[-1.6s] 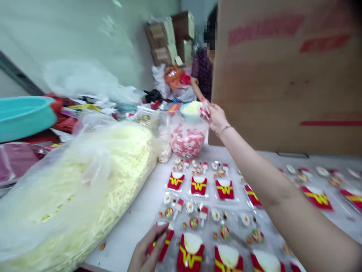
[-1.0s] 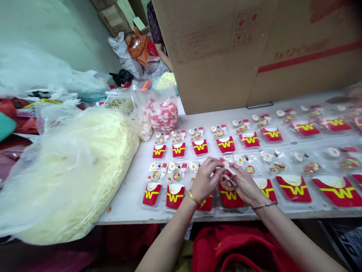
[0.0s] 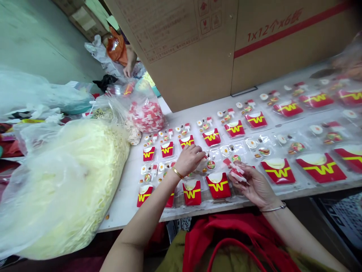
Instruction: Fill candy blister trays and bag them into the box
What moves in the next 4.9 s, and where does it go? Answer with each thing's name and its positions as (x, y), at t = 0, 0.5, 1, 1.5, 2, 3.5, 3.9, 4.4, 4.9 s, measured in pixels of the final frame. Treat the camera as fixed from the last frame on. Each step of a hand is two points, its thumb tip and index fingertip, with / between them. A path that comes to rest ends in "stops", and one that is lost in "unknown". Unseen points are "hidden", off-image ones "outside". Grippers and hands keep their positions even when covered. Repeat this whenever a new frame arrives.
handful of red-and-white candies: (236, 172) (242, 171) (249, 175) (249, 175) (255, 176) (271, 173) (285, 169) (305, 169) (306, 164)
left hand: (203, 157)/(204, 156) (194, 160)/(192, 157) (194, 159)/(192, 160) (197, 162)/(197, 161) (219, 154)/(217, 152) (251, 154)/(250, 153) (286, 158)/(279, 159) (278, 128)/(275, 132) (277, 142)/(274, 141)
right hand: (240, 167)/(237, 164) (243, 165)/(241, 163) (254, 167)/(248, 164) (253, 167)/(248, 164) (258, 167)/(253, 165) (282, 167)/(276, 161) (291, 161)/(281, 150) (312, 163)/(310, 152) (318, 162)/(314, 153)

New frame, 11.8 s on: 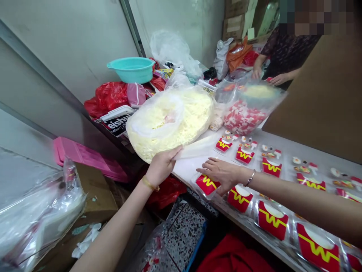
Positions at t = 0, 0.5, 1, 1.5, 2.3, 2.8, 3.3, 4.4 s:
stack of clear plastic bags: (192, 151) (207, 165) (203, 163) stops
candy blister tray with red fries box: (209, 181) (265, 212) (268, 207) (258, 202) (254, 204) (252, 198) (260, 194) (274, 198)
single clear plastic bag: hidden hidden (209, 166) (215, 169) (220, 174) (226, 177) (243, 181) (274, 194)
left hand: (177, 156)/(185, 147) (211, 173)/(210, 162) (221, 167)/(219, 168) (242, 179)/(240, 182) (249, 194)/(260, 184) (243, 194)/(236, 199) (270, 206)/(261, 208) (270, 195)/(265, 193)
right hand: (219, 195)/(198, 172) (277, 226)/(257, 189) (274, 219)/(263, 184) (270, 219)/(256, 178) (264, 224)/(256, 189) (264, 215)/(259, 184) (266, 207)/(264, 178) (320, 206)/(318, 207)

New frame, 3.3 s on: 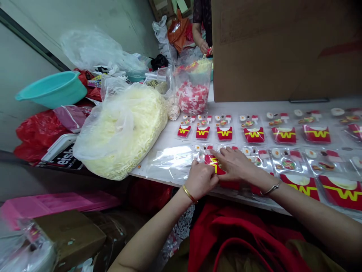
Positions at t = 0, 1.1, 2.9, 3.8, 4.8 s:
candy blister tray with red fries box: (216, 164) (230, 160) hidden hidden hidden
candy blister tray with red fries box: (202, 170) (202, 170) (202, 170) (195, 171) (186, 170)
single clear plastic bag: (192, 162) (221, 160) hidden hidden hidden
single clear plastic bag: hidden hidden (170, 154) (165, 165) (161, 168)
left hand: (216, 173)/(211, 178) (217, 163)/(215, 163) (185, 146)/(184, 148) (177, 166)/(176, 170) (174, 171)/(175, 161)
right hand: (217, 175)/(211, 151) (251, 154)/(254, 154) (273, 144)/(268, 138) (204, 179)/(184, 165) (188, 181)/(177, 161)

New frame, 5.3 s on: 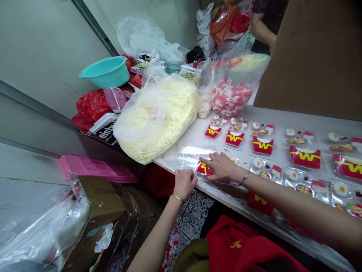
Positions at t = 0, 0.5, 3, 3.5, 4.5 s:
candy blister tray with red fries box: (262, 189) (262, 189) (262, 189) (243, 183) (228, 179)
single clear plastic bag: (188, 162) (196, 165) hidden hidden hidden
left hand: (194, 176)/(193, 180) (206, 170)/(206, 166) (211, 152)/(209, 153) (208, 157)/(207, 160) (220, 171)/(218, 169)
right hand: (207, 179)/(201, 158) (209, 184)/(202, 159) outside (250, 207)/(237, 167) (227, 196)/(221, 166)

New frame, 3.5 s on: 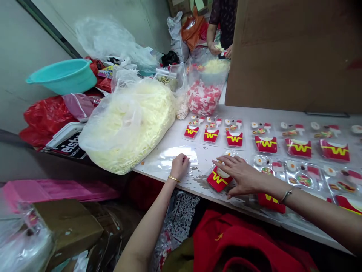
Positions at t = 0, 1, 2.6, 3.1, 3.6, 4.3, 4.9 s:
candy blister tray with red fries box: (221, 177) (209, 175) (205, 170) (201, 167) (214, 167) (200, 174) (210, 185)
single clear plastic bag: (177, 159) (175, 164) (194, 168) (195, 165) (207, 166) (195, 179) (210, 190)
left hand: (188, 158)/(187, 161) (199, 169)/(198, 167) (202, 174)/(203, 170) (198, 171)/(202, 157) (204, 173)/(208, 160) (214, 161)/(212, 161) (225, 145)/(218, 147)
right hand: (226, 197)/(213, 163) (207, 192)/(200, 164) (205, 184)/(202, 160) (203, 171)/(199, 158) (222, 172)/(235, 155) (218, 157)/(216, 160) (225, 150)/(227, 150)

